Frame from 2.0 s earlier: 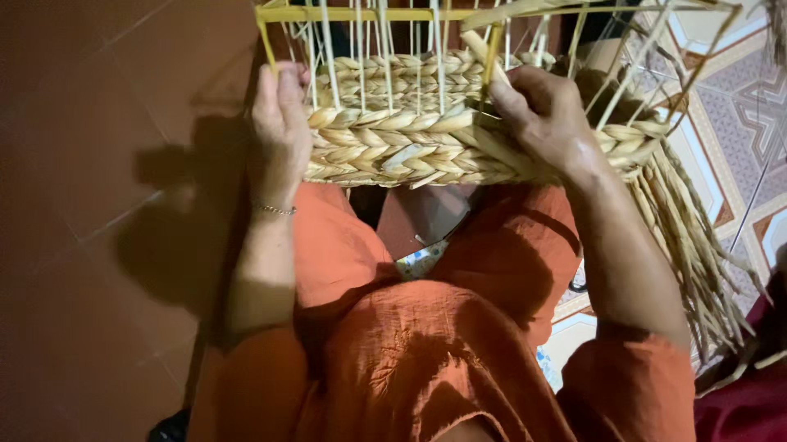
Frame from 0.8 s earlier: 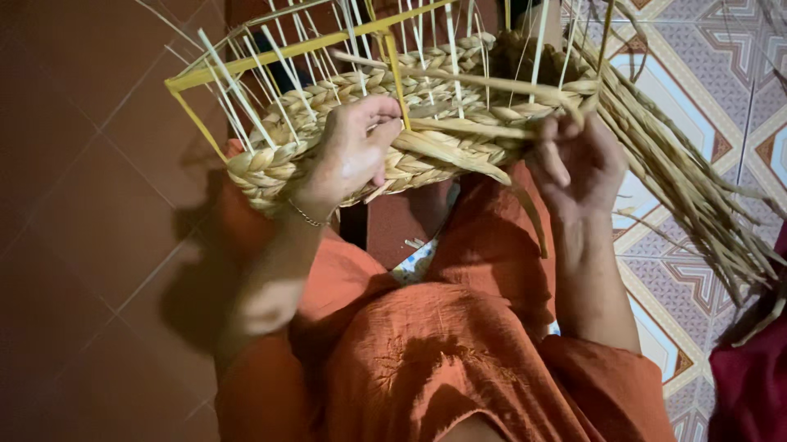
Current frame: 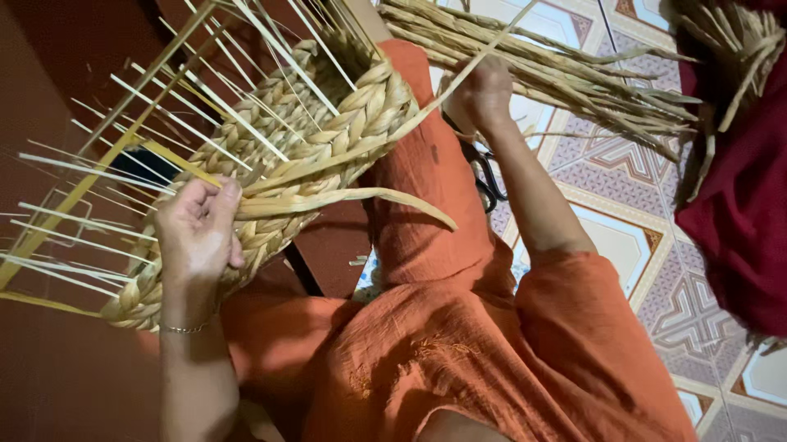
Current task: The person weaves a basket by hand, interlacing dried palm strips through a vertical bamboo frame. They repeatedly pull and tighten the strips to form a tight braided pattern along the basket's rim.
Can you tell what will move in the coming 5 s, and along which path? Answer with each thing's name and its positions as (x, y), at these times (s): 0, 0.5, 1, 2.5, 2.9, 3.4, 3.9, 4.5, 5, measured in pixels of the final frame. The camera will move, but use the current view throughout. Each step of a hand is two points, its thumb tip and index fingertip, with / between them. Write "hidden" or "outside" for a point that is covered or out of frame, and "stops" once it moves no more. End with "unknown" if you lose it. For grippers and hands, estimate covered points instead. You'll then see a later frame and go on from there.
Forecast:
woven basket with bamboo frame: (240, 178) (221, 199) (215, 183) (202, 184) (204, 187) (200, 189) (199, 187) (198, 184) (202, 179)
dried palm strip: (541, 92) (543, 80) (562, 137) (303, 87) (330, 60) (330, 98) (336, 101) (363, 116) (378, 119)
left hand: (233, 185)/(242, 192) (227, 203)/(224, 188) (247, 212)/(248, 183) (259, 191)/(190, 147) (262, 177)/(226, 153) (259, 184)/(228, 153) (249, 189)/(244, 189) (237, 147)/(191, 109) (261, 131)/(264, 137)
right hand: (462, 71)/(464, 64) (520, 61)/(524, 53) (468, 56)/(478, 57) (217, 169)/(191, 145) (294, 105)/(265, 80) (283, 115)/(303, 117) (263, 137)/(285, 111) (303, 172)/(311, 150) (317, 164)/(317, 152)

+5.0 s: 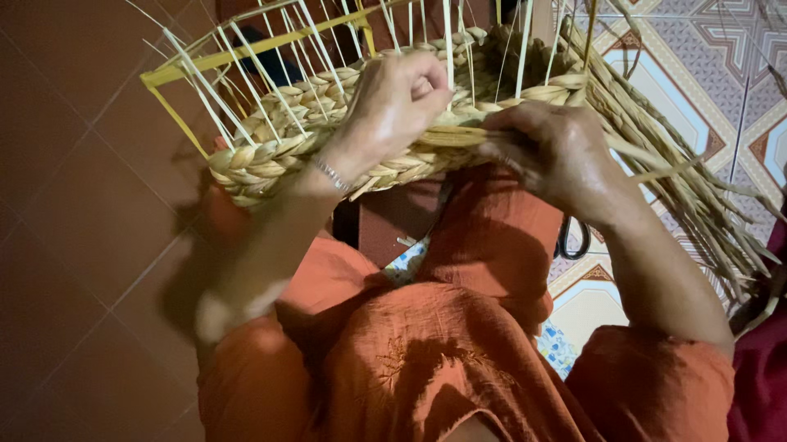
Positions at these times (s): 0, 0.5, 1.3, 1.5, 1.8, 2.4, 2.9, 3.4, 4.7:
woven basket with bamboo frame: (375, 104) (376, 106) (375, 110) (375, 112) (368, 100) (376, 108) (366, 104) (371, 111) (365, 119)
dried palm strip: (572, 133) (589, 90) (544, 139) (526, 137) (516, 139) (521, 116) (550, 103) (605, 84) (524, 144)
left hand: (442, 90)/(442, 97) (459, 140)/(450, 125) (429, 110)/(424, 110) (429, 94)/(416, 65) (430, 81)/(426, 73) (390, 65)/(389, 43) (443, 88)/(447, 85) (460, 133)/(458, 119) (440, 116)/(432, 64)
right hand: (486, 144)/(491, 133) (474, 100)/(488, 89) (473, 129)/(495, 129) (485, 128)/(502, 120) (479, 160)/(499, 124) (509, 85)/(511, 77) (512, 114)/(513, 83) (496, 86)/(494, 72) (569, 160)/(564, 179)

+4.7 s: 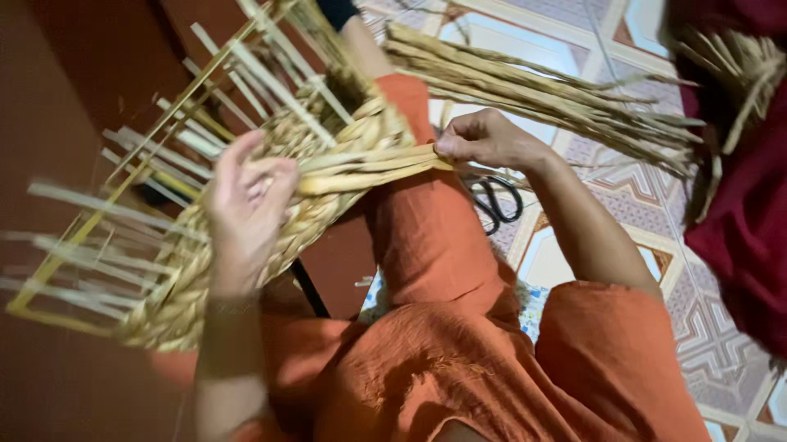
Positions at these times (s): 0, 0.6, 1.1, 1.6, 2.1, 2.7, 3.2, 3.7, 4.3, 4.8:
woven basket with bamboo frame: (240, 203) (240, 171) (261, 161) (262, 171) (244, 182) (235, 179) (256, 186) stops
dried palm strip: (375, 162) (394, 151) (396, 147) (408, 142) (400, 146) (380, 138) (388, 119) stops
thin bamboo stick: hidden hidden (612, 36) (610, 36) (604, 26) (541, 54) (366, 214) (313, 203) (296, 183) (310, 202)
left hand: (287, 177)/(255, 138) (276, 178)/(276, 168) (277, 177)/(271, 164) (291, 172)/(289, 159) (291, 181)/(289, 173) (278, 172)/(243, 136) (347, 223)/(335, 206) (294, 202)/(289, 205) (328, 214)/(325, 207) (318, 213)/(318, 203)
right hand: (439, 146)/(449, 161) (583, 17)/(587, 6) outside outside/(594, 2) (571, 39)/(573, 39) (541, 3)/outside (388, 210)/(372, 209) (361, 205)/(341, 197) (358, 195)/(361, 199) (359, 212)/(358, 204)

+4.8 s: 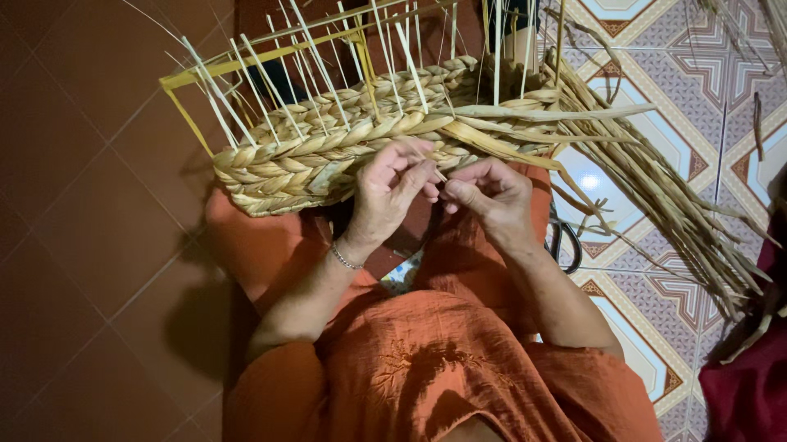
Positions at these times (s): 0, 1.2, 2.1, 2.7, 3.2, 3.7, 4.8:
thin bamboo stick: (421, 153) (460, 61) (455, 24) hidden hidden hidden hidden
left hand: (427, 166)/(430, 158) (456, 84)/(454, 83) (469, 89)/(464, 89) (480, 137)/(476, 125) (462, 118)/(459, 119) (458, 89)/(466, 69) (484, 112)/(481, 110)
right hand: (456, 185)/(457, 179) (507, 171)/(503, 145) (510, 110)/(524, 102) (503, 84)/(516, 73) (486, 98)/(524, 68) (494, 163)/(537, 140) (515, 107)/(542, 76)

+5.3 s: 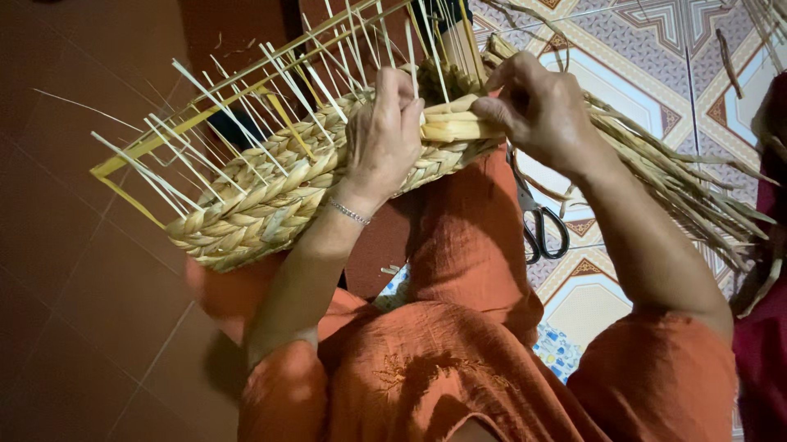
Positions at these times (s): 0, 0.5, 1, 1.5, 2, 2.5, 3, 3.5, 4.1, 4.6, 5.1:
woven basket with bamboo frame: (307, 147) (298, 148) (311, 149) (313, 148) (312, 150) (303, 155) (291, 154) (309, 143) (318, 148) (332, 145) (335, 142)
left hand: (409, 97)/(408, 83) (425, 99)/(431, 92) (471, 150)/(458, 117) (451, 119)/(449, 110) (437, 96)/(430, 90) (466, 107)/(463, 65) (461, 87)/(451, 73) (464, 85)/(461, 71) (476, 97)/(470, 86) (484, 81)/(472, 99) (468, 94)/(472, 87)
right hand: (485, 104)/(501, 91) (493, 135)/(508, 125) (487, 72)/(504, 66) (485, 95)/(497, 68) (485, 104)/(499, 104) (516, 153)/(497, 135) (517, 67)/(516, 65) (482, 58)/(470, 43) (534, 49)/(513, 63) (585, 83)/(587, 80) (567, 99)/(580, 96)

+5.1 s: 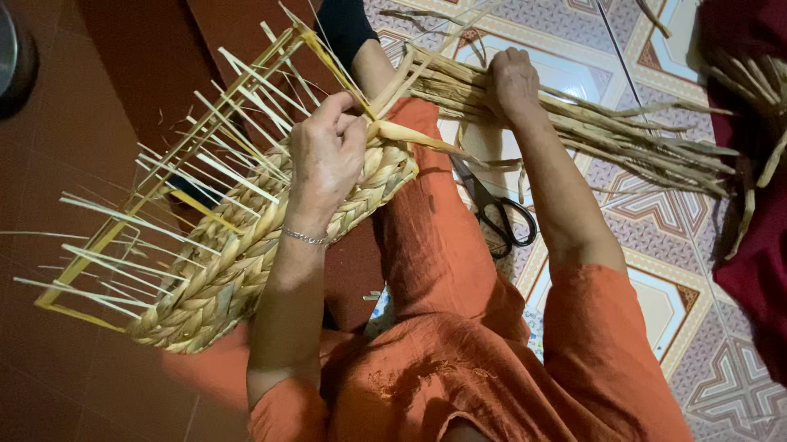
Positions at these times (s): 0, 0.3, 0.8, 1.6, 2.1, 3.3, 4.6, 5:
woven basket with bamboo frame: (246, 203) (242, 202) (234, 203) (243, 199) (243, 196) (241, 195) (196, 233) (196, 225)
dried palm strip: (566, 110) (556, 106) (565, 87) (550, 69) (531, 75) (508, 95) (285, 279) (270, 281)
left hand: (356, 117)/(360, 109) (364, 113)/(360, 106) (354, 113)/(352, 108) (359, 115)/(362, 98) (367, 122)/(368, 118) (369, 90)/(360, 125) (182, 288)/(183, 290) (173, 275)/(144, 282)
right hand: (482, 75)/(493, 68) (464, 73)/(468, 68) (518, 30)/(513, 20) (416, 65)/(411, 55) (404, 88)/(405, 72) (394, 85)/(413, 96) (238, 215)/(246, 207) (238, 213)/(238, 173)

